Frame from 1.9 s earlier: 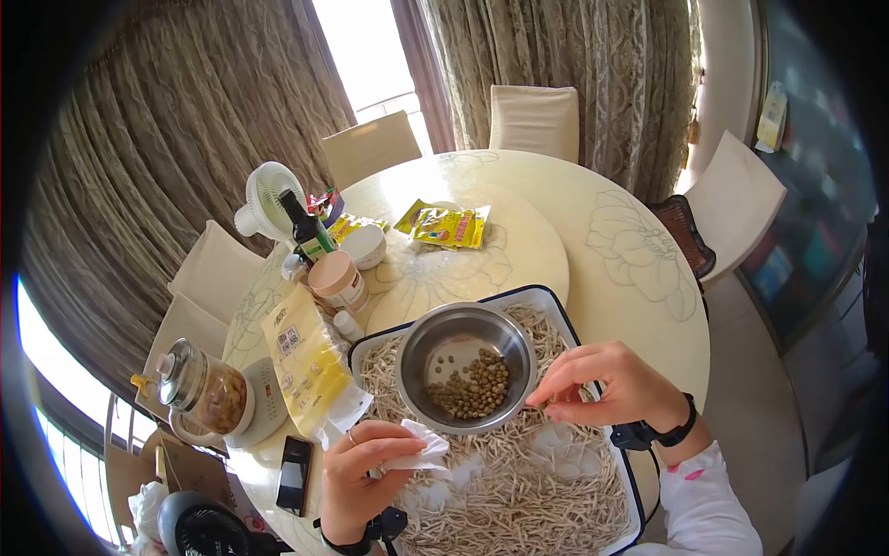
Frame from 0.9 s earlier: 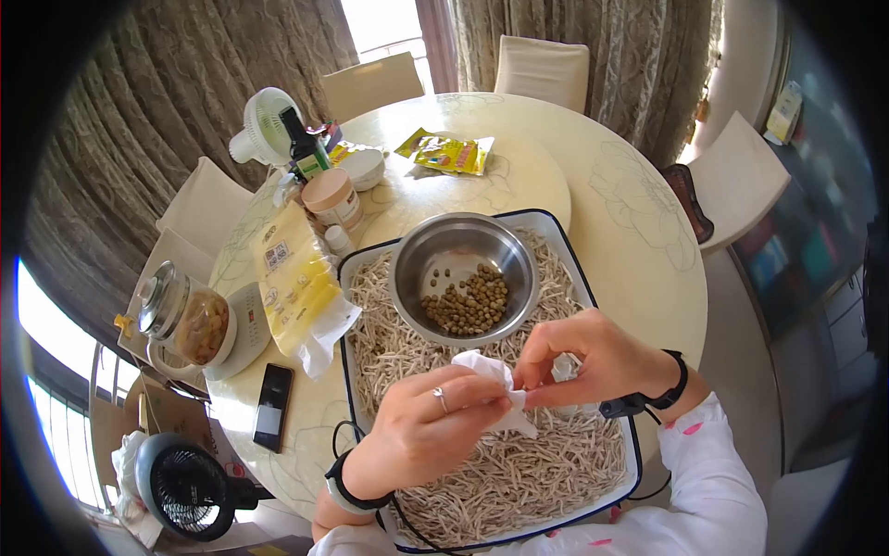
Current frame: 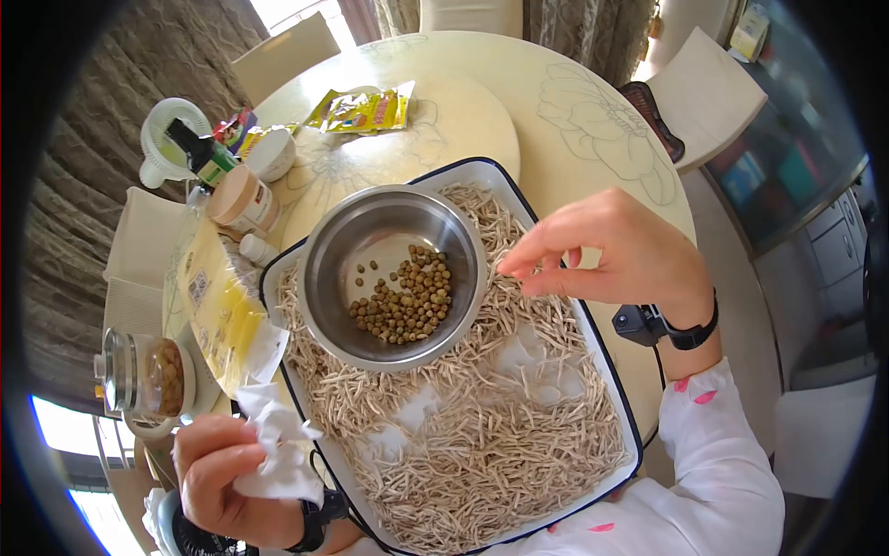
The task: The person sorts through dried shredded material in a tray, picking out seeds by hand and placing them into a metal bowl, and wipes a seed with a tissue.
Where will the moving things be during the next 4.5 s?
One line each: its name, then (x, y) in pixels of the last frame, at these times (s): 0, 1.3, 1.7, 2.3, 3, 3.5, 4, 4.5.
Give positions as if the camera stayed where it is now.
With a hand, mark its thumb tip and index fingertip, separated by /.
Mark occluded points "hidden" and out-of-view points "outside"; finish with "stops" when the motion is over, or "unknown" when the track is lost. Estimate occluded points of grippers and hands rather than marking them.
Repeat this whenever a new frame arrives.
crumpled white tissue: (275, 445) (174, 453) (177, 470) (271, 475) hidden hidden hidden hidden
left hand: (276, 446)/(247, 442) (175, 453)/(145, 439) (157, 475)/(136, 460) (265, 480)/(256, 464) (298, 434)/(298, 412) (307, 448)/(297, 405) (296, 440)/(281, 393) (267, 434)/(258, 408)
right hand: (531, 283)/(519, 272) (536, 326)/(534, 327) (553, 332)/(558, 332) (632, 413)/(626, 405) (578, 382)/(548, 373) (605, 399)/(581, 402) (589, 387)/(575, 383) (564, 394)/(549, 390)

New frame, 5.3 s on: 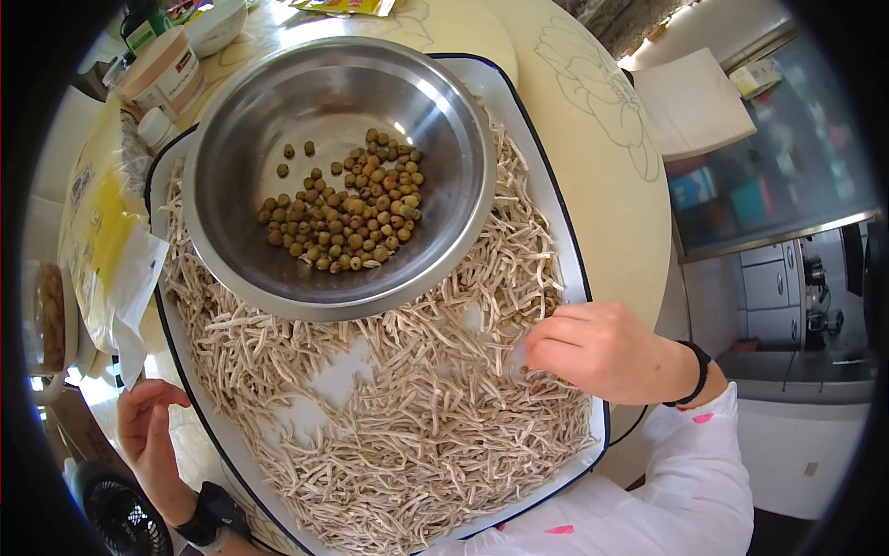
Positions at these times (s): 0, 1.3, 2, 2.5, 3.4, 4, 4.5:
left hand: (158, 404)/(157, 384) (162, 397)/(162, 379) (175, 414)/(165, 378) (201, 421)/(175, 367) stops
right hand: (554, 366)/(542, 357) (555, 246)/(543, 219) (574, 378)/(570, 362) (574, 363)/(566, 351) (570, 366)/(552, 359) (554, 355)/(549, 353) (565, 358)/(551, 356)

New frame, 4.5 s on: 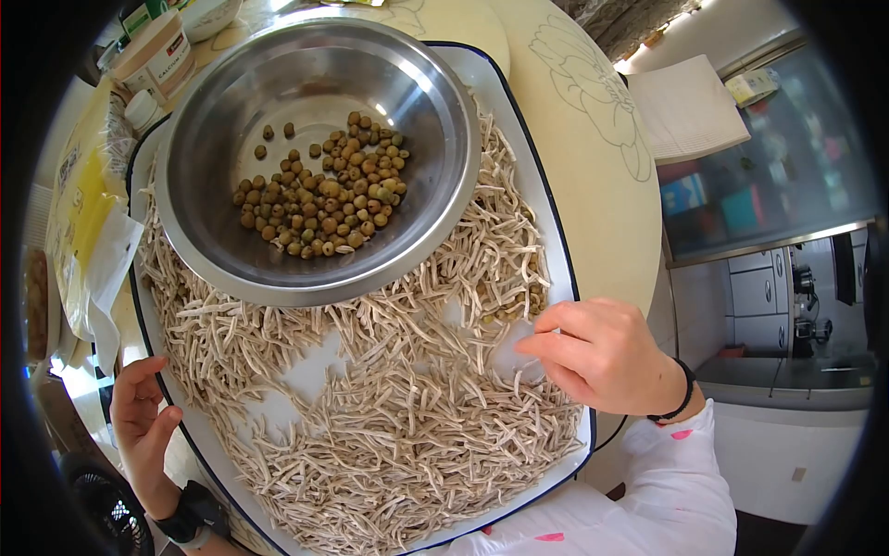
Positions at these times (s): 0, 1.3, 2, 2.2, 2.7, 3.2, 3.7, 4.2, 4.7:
small pale dried fragment: hidden (531, 366) (421, 155) (410, 182) stops
right hand: (550, 357)/(536, 354) (539, 381)/(530, 382) (463, 152)/(436, 118) (503, 175)/(481, 143) (537, 362)/(501, 348) (555, 373)/(508, 358) (539, 382)/(501, 373) (543, 360)/(512, 351) (532, 364)/(535, 354)

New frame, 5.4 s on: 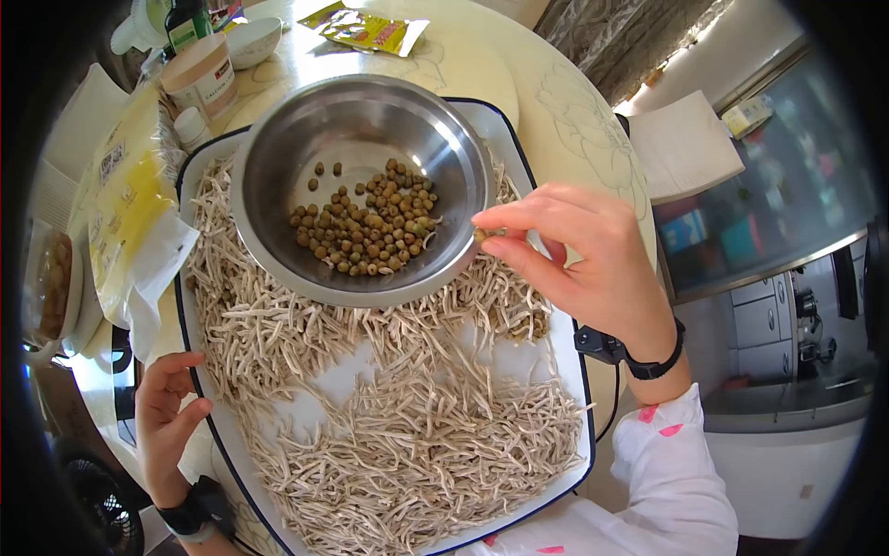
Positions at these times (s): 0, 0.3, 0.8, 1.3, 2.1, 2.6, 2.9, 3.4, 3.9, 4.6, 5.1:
round brown seed: hidden hidden hidden (511, 363) (524, 386) (517, 202) hidden hidden hidden hidden hidden
round brown seed: hidden hidden hidden hidden hidden hidden hidden hidden (515, 352) (528, 372) (565, 201)
right hand: (498, 245)/(493, 224) (535, 265)/(528, 241) (560, 358)/(530, 345) (546, 358)/(533, 350) (539, 387)/(538, 379) (533, 222)/(529, 194) (537, 233)/(528, 205) (548, 357)/(524, 340) (536, 356)/(529, 347) (542, 373)/(544, 366) (577, 224)/(577, 187)

